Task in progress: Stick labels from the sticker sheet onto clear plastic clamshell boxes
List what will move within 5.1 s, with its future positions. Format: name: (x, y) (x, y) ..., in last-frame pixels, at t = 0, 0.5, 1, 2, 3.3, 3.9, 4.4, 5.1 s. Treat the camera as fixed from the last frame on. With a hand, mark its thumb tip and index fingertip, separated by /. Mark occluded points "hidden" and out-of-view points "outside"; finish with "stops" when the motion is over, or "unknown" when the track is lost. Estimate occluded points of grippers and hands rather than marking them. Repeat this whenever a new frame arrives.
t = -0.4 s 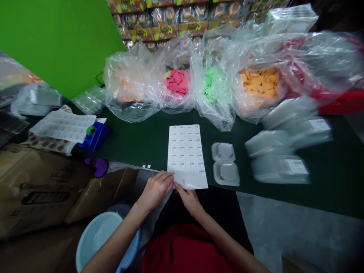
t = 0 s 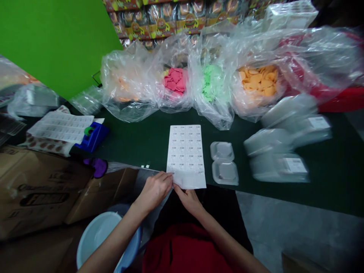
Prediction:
clear plastic clamshell box: (224, 162) (224, 162) (224, 162) (224, 162) (224, 162) (224, 162) (224, 162) (233, 160)
small white label: hidden hidden hidden (165, 168) (231, 167) (231, 169) (228, 169) (241, 170)
left hand: (172, 183)/(175, 182) (170, 178)/(173, 176) (173, 180)/(175, 180) (161, 166)/(163, 168) (229, 163)/(227, 158) (227, 164)/(221, 151) (217, 161)/(212, 150) (203, 165)/(202, 161)
right hand: (173, 184)/(172, 177) (175, 184)/(172, 182) (175, 184)/(172, 180) (175, 183)/(171, 189) (257, 180)/(250, 174) (242, 174)/(236, 168) (235, 173)/(232, 167) (226, 175)/(239, 157)

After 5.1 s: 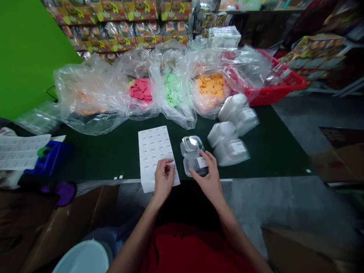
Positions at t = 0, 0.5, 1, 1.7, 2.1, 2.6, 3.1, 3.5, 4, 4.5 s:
white sticker sheet: (157, 157) (157, 157) (157, 157) (160, 167) (159, 165) (156, 166) (156, 165) (154, 162) stops
clear plastic clamshell box: (196, 155) (226, 142) (229, 142) stops
small white label: (202, 162) (220, 155) (238, 147) stops
small white label: hidden hidden hidden hidden hidden hidden (165, 175) (171, 173) (182, 183) (196, 162)
right hand: (191, 169)/(199, 152) (224, 153)/(231, 135) (190, 191)/(188, 186) (172, 186)/(172, 188) (173, 182)/(171, 187) (172, 183)/(169, 186) (170, 181)/(169, 185) (174, 177)/(175, 182) (184, 182)/(184, 186) (215, 167)/(213, 164)

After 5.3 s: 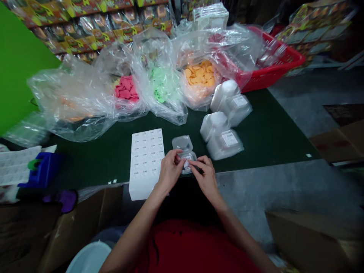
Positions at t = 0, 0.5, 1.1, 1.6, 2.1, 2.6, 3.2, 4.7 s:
white sticker sheet: (147, 162) (147, 162) (147, 162) (147, 162) (147, 163) (153, 170) (152, 169) (152, 161)
clear plastic clamshell box: (184, 153) (184, 154) (217, 138) (218, 133) (222, 134) stops
small white label: (187, 163) (186, 162) (229, 147) (229, 138) stops
left hand: (183, 159)/(183, 152) (168, 162)/(165, 156) (162, 163)/(163, 161) (162, 164)/(163, 162) (152, 172)/(157, 163) (156, 190)/(160, 187) (153, 185)/(157, 185) (168, 173)/(170, 176)
right hand: (191, 165)/(187, 162) (179, 167)/(187, 148) (208, 157)/(222, 130) (218, 147)/(225, 125) (181, 189)/(180, 187) (156, 191)/(156, 189) (157, 188)/(156, 190) (176, 179)/(174, 179)

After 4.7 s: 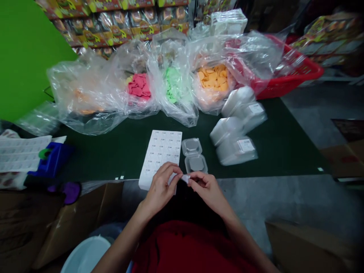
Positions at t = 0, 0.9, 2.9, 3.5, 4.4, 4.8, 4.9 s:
white sticker sheet: (162, 159) (162, 159) (162, 159) (163, 167) (159, 160) stops
clear plastic clamshell box: (195, 155) (195, 155) (231, 139) (235, 139) stops
small white label: (185, 178) (198, 163) hidden (246, 145) stops
small white label: hidden hidden hidden hidden (140, 167) (185, 182) (187, 186)
left hand: (180, 173)/(182, 176) (193, 159)/(194, 149) (213, 225)/(233, 243) (154, 187)/(158, 179) (136, 172)/(139, 169) (180, 191)/(181, 179) (181, 186)/(182, 176)
right hand: (188, 180)/(185, 180) (211, 167)/(205, 164) (230, 151)/(241, 131) (162, 193)/(163, 184) (171, 197)/(176, 198) (183, 183)/(189, 188) (184, 187)/(190, 192)

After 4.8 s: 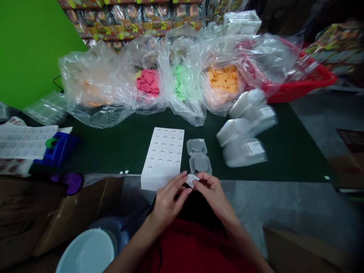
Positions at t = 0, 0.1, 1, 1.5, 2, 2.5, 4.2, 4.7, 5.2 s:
white sticker sheet: (164, 158) (164, 158) (164, 158) (164, 158) (164, 158) (164, 158) (166, 170) (166, 169) (162, 168)
clear plastic clamshell box: (198, 156) (198, 156) (198, 156) (198, 156) (198, 157) (211, 152) (243, 140) stops
small white label: (192, 180) (194, 184) (202, 163) (201, 166) (200, 165) (222, 164) (256, 146) stops
small white label: hidden hidden hidden hidden hidden hidden hidden (148, 183) (136, 167)
left hand: (186, 188)/(188, 176) (189, 183)/(189, 174) (200, 160)/(192, 146) (200, 161)/(196, 148) (185, 161)/(181, 153) (179, 162)/(178, 158) (148, 189)/(151, 184) (147, 186)/(152, 189) (130, 171)/(135, 167)
right hand: (190, 181)/(195, 186) (191, 184)/(196, 190) (220, 168)/(218, 158) (208, 169)/(201, 163) (193, 171)/(204, 153) (212, 170)/(222, 149) (162, 196)/(157, 190) (162, 199)/(162, 194) (168, 191)/(168, 192)

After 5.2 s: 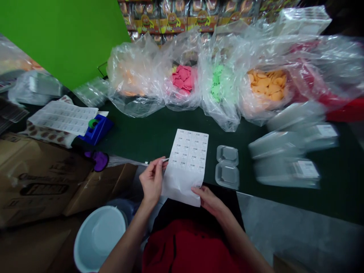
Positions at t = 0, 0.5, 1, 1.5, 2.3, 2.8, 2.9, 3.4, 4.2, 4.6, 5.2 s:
clear plastic clamshell box: (227, 166) (227, 166) (227, 166) (227, 166) (227, 166) (229, 162) (236, 162) (232, 164) (310, 174) (350, 174) (305, 160)
clear plastic clamshell box: hidden hidden hidden hidden hidden hidden hidden (233, 165) (310, 173) (228, 133) (232, 165)
small white label: (166, 160) (217, 190) (226, 171) (235, 172) (233, 172) (242, 171) (249, 172) (246, 174) (336, 195) outside (321, 168)
left hand: (160, 162)/(163, 160) (212, 197)/(215, 181) (224, 167)/(222, 170) (233, 167)/(222, 151) (221, 165)/(218, 155) (220, 174)/(223, 163) (222, 174)/(225, 165) (229, 170)/(227, 161) (274, 185)/(304, 176) (222, 143)/(219, 123) (230, 165)/(224, 158)
right hand: (193, 190)/(190, 191) (217, 188)/(219, 195) (251, 189)/(244, 182) (254, 185)/(248, 181) (233, 177)/(236, 168) (228, 175)/(246, 158) (234, 175)/(251, 159) (233, 178)/(242, 163) (332, 224)/(310, 173) (349, 196)/outside (297, 174)/(331, 156)

